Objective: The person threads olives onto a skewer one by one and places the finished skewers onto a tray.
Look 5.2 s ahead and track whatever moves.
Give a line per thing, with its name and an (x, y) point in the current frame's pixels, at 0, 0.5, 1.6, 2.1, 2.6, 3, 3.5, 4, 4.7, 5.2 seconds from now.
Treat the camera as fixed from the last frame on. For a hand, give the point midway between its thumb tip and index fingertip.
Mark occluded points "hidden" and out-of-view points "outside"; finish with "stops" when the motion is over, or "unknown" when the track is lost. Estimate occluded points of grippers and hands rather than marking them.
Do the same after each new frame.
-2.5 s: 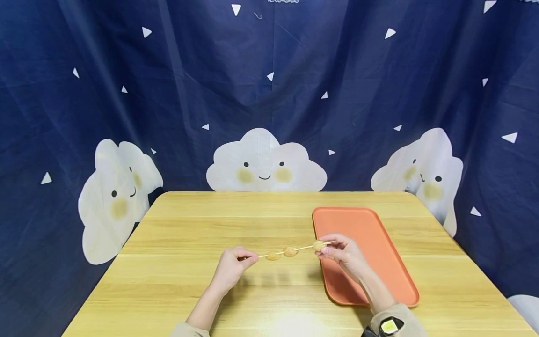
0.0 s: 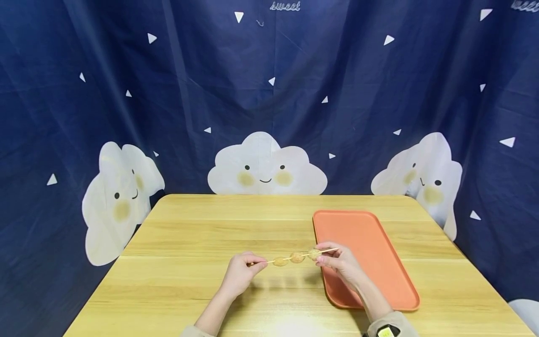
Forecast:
wooden skewer with olives: (294, 256) (290, 254) (286, 253) (284, 254) (283, 254) (281, 254) (280, 253) (281, 253) (280, 255) (279, 258)
yellow-green olive: (314, 254) (310, 251) (305, 250) (302, 250) (302, 250) (301, 250) (299, 249) (299, 249) (298, 251) (298, 254)
left hand: (266, 266) (263, 263) (258, 263) (255, 263) (256, 264) (254, 264) stops
right hand: (316, 256) (328, 249) (327, 246) (325, 248) (326, 249) (326, 248) (331, 247) (330, 250) stops

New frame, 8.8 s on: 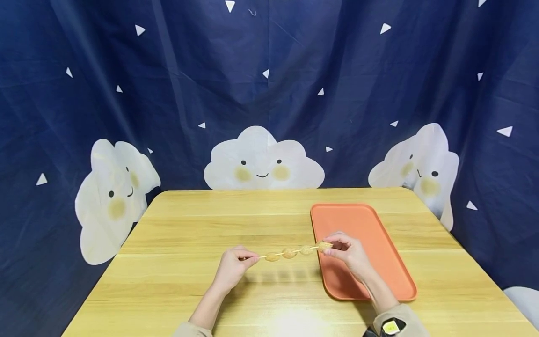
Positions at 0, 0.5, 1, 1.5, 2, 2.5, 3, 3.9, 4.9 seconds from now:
wooden skewer with olives: (286, 253) (289, 255) (296, 255) (308, 264) (317, 267) (311, 251) (322, 239) (342, 238) (345, 245)
yellow-green olive: (307, 250) (309, 249) (315, 246) (325, 245) (331, 243) (315, 225) (322, 214) (337, 218) (341, 227)
yellow-green olive: (324, 245) (326, 242) (330, 239) (335, 231) (338, 229) (317, 212) (321, 204) (334, 209) (338, 217)
left hand: (257, 260) (259, 263) (268, 270) (291, 292) (306, 295) (311, 274) (326, 261) (350, 258) (354, 264)
right hand: (323, 248) (324, 246) (330, 239) (335, 231) (341, 230) (377, 248) (419, 275) (421, 283) (421, 284)

